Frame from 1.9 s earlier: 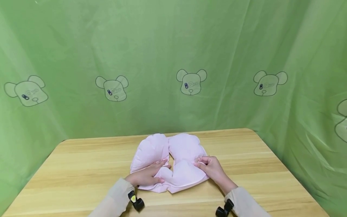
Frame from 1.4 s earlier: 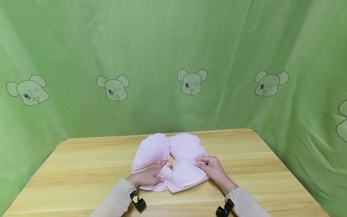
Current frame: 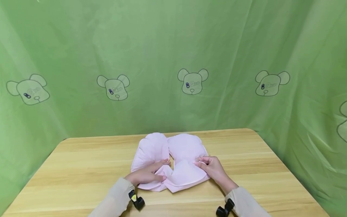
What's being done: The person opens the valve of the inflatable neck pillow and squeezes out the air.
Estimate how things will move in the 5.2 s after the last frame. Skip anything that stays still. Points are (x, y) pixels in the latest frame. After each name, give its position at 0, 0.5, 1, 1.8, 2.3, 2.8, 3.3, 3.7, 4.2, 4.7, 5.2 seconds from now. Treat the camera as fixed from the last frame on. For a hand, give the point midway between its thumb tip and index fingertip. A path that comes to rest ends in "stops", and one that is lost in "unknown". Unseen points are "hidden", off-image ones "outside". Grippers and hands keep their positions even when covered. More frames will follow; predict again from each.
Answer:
left hand: (176, 169) (178, 165) (182, 166) (190, 166) (196, 167) (198, 165) (199, 166) unknown

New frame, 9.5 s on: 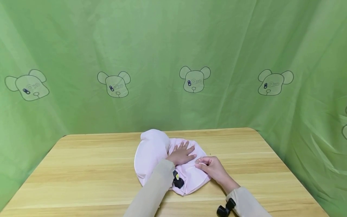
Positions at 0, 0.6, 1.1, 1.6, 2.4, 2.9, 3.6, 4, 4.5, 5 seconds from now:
left hand: (203, 150) (203, 151) (203, 151) (201, 150) (162, 137) (161, 148) (162, 157) (164, 166) (167, 169) (170, 169)

